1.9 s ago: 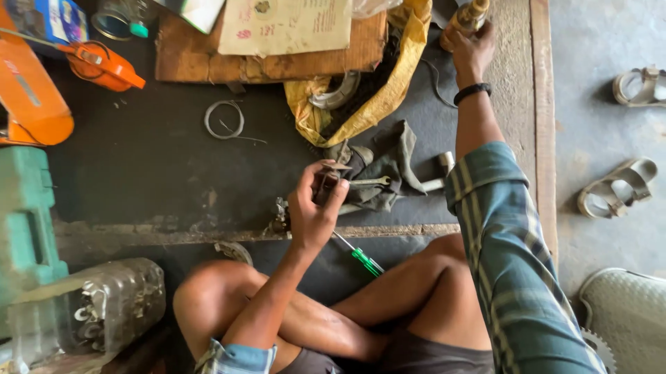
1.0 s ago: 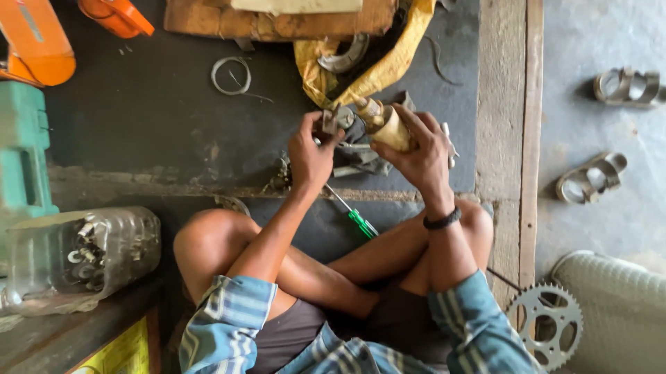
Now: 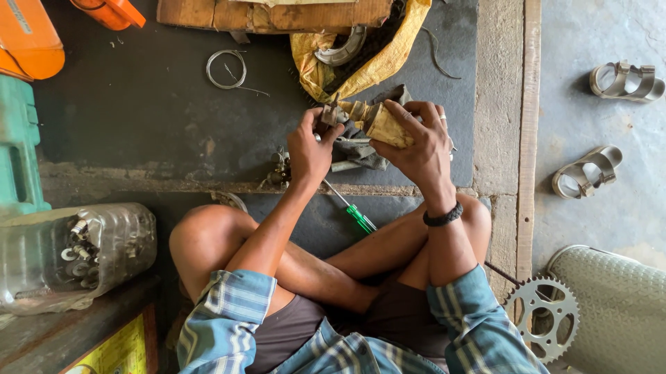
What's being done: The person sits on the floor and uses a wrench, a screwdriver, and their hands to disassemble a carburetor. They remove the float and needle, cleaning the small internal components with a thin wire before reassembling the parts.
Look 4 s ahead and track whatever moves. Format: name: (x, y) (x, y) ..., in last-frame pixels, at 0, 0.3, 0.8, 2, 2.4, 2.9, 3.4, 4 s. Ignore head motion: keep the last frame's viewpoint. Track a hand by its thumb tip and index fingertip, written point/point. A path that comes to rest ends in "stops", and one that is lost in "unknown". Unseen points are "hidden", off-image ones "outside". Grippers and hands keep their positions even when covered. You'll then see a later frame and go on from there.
yellowish oil bottle with nozzle: (383, 123) (389, 119) (437, 89) stops
small silver open-end wrench: (354, 141) (354, 141) (354, 141) (354, 141) (354, 141) (367, 138) (378, 119) (382, 117)
left hand: (342, 126)/(329, 116) (344, 124)/(331, 115) (345, 122)/(332, 112) (352, 119)/(340, 107) (353, 117)/(340, 106) (352, 120)/(353, 122) (356, 126)/(342, 121) (351, 127)/(339, 123)
right hand: (378, 144)/(387, 103) (379, 139)/(395, 98) (422, 93)/(453, 79) (459, 135)/(453, 127) (441, 137)/(440, 126) (380, 141)/(372, 130) (376, 142)/(371, 131) (386, 132)/(376, 127)

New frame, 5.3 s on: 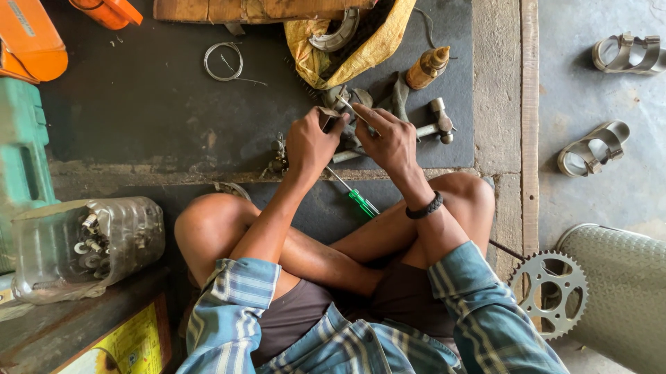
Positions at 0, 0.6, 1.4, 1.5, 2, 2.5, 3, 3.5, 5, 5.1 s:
small rusty metal bracket with threaded bolt: (329, 116) (330, 117) (334, 124) (334, 124) (335, 126) (337, 130) (337, 125) (330, 124) (347, 138) (349, 137)
small silver open-end wrench: (357, 115) (359, 116) (358, 120) (355, 118) (356, 122) (356, 123) (357, 122) (365, 116) (368, 125) (368, 124)
left hand: (347, 117)/(330, 122) (349, 118)/(328, 125) (349, 130)/(336, 132) (347, 130)/(340, 132) (347, 133)/(340, 134) (352, 138)/(349, 147) (344, 131)/(337, 136) (347, 136)/(339, 145) (364, 153)/(346, 161) (365, 152)/(347, 160)
right hand: (361, 122)/(355, 104) (362, 123)/(355, 106) (351, 119)/(363, 125) (350, 117)/(360, 124) (354, 121)/(359, 125) (353, 122)/(357, 124) (353, 118)/(359, 129) (363, 116)/(362, 115) stops

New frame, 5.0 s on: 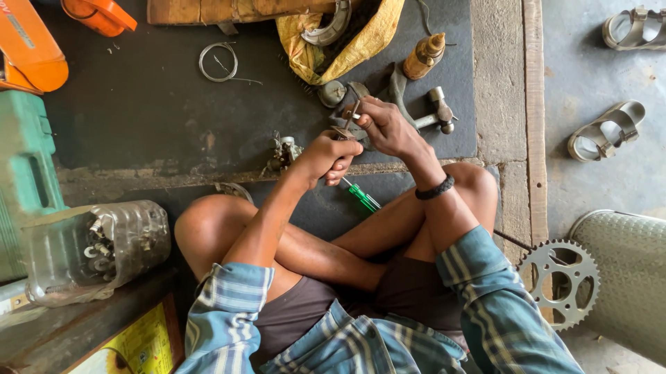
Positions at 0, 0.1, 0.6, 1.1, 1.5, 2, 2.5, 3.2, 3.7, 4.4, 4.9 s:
small rusty metal bracket with threaded bolt: (342, 133) (344, 132) (338, 124) (328, 119) (337, 127) (338, 131) (339, 132) (322, 119) (342, 138) (311, 105) (344, 128)
small silver open-end wrench: (360, 118) (361, 117) (355, 111) (355, 117) (359, 118) (357, 120) (357, 120) (360, 118) (354, 115) (347, 112) (342, 111)
left hand: (360, 147)/(342, 156) (361, 146)/(343, 155) (350, 135)/(341, 141) (334, 122)/(322, 120) (356, 138)/(347, 146) (360, 142)/(342, 149) (357, 141)/(349, 147) (334, 119)/(323, 126) (350, 144)/(341, 144) (309, 96)/(301, 105) (349, 130)/(344, 133)
right hand: (356, 116)/(349, 110) (358, 115)/(353, 111) (352, 118)/(357, 119) (356, 118)/(358, 112) (354, 119)/(354, 106) (349, 121)/(346, 108) (355, 122)/(343, 98) (362, 128)/(363, 122) (354, 119)/(353, 105) (349, 116)/(355, 125) (353, 123)/(363, 112)

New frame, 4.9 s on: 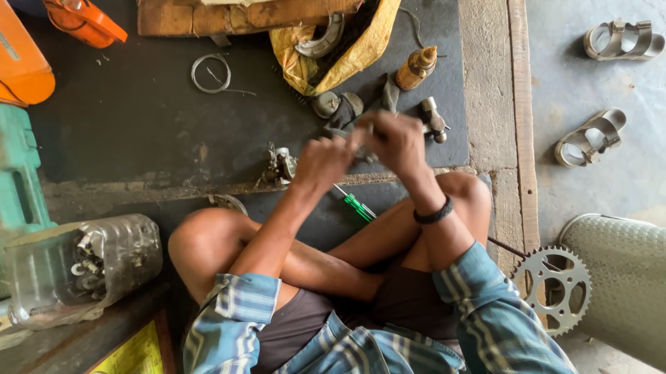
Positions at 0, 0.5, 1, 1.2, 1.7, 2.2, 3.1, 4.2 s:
small rusty metal bracket with threaded bolt: (338, 140) (296, 118) (357, 160) (333, 138) (331, 143) (308, 152) (308, 136) (296, 116)
small silver open-end wrench: (338, 125) (332, 123) (371, 121) (376, 119) (348, 132) (343, 130) (332, 136) (337, 119)
left hand: (344, 142)/(339, 145) (300, 120)/(288, 118) (346, 162)/(344, 163) (331, 151)/(328, 155) (336, 141)/(325, 135) (312, 159)/(297, 155) (299, 136)/(295, 136) (297, 124)/(285, 118)
right hand: (349, 137)/(358, 126) (343, 130)/(349, 146) (349, 117)/(363, 115) (354, 116)/(373, 119) (342, 131)/(336, 111) (345, 132)/(343, 122) (336, 143)/(334, 129) (346, 131)/(343, 116)

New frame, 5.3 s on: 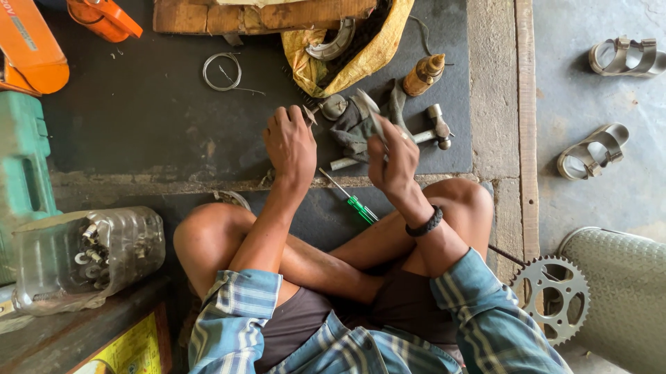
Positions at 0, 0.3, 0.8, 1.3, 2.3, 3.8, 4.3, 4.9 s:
small rusty metal bracket with threaded bolt: (309, 115) (310, 116) (311, 118) (313, 119) (313, 116) (327, 125) (333, 128) (357, 163)
small silver open-end wrench: (377, 124) (347, 122) (342, 123) (337, 124) (338, 130) (352, 128) (352, 129) (368, 149)
left hand: (308, 123)/(297, 118) (307, 120)/(298, 117) (307, 125)/(300, 119) (307, 122)/(301, 119) (303, 125)/(297, 122) (331, 133)/(315, 137) (338, 137)/(321, 136) (360, 171)/(351, 176)
right hand: (372, 134)/(371, 116) (350, 136)/(349, 129) (345, 136)/(350, 138) (343, 137)/(347, 138) (345, 143)/(342, 126) (353, 139)/(348, 117) (351, 136)/(348, 117) (358, 137)/(350, 129)

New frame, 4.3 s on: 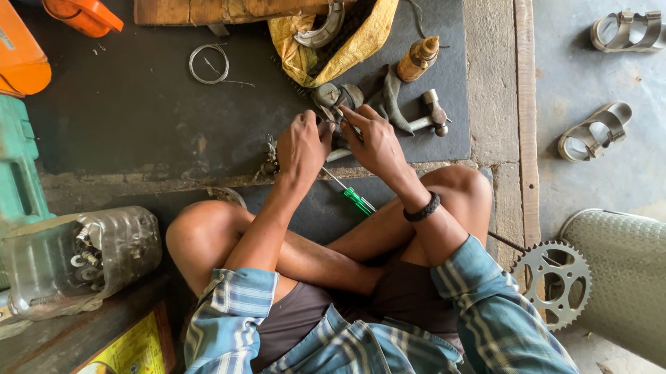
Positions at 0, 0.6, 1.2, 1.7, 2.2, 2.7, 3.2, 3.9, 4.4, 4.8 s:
small rusty metal bracket with threaded bolt: (326, 117) (350, 153) (319, 113) (319, 114) (325, 120) (329, 147) (316, 133) (319, 129) (326, 131) (327, 144)
small silver open-end wrench: (344, 117) (362, 138) (343, 112) (339, 117) (345, 118) (350, 137) (344, 129) (341, 121) (343, 125) (350, 134)
left hand: (331, 127)/(314, 126) (354, 161)/(345, 166) (327, 120)/(314, 125) (322, 125)/(309, 122) (322, 128)/(310, 125) (343, 172)/(328, 176) (338, 147)/(325, 152) (328, 134)/(314, 136) (336, 138)/(322, 141) (339, 156)/(331, 164)
right hand: (344, 125)/(340, 106) (351, 126)/(343, 118) (344, 124)/(339, 96) (342, 127)/(338, 104) (345, 124)/(344, 109) (348, 138)/(338, 118) (342, 127)/(331, 104) (342, 125)/(339, 111) (342, 124)/(341, 115) (341, 140)/(339, 121)

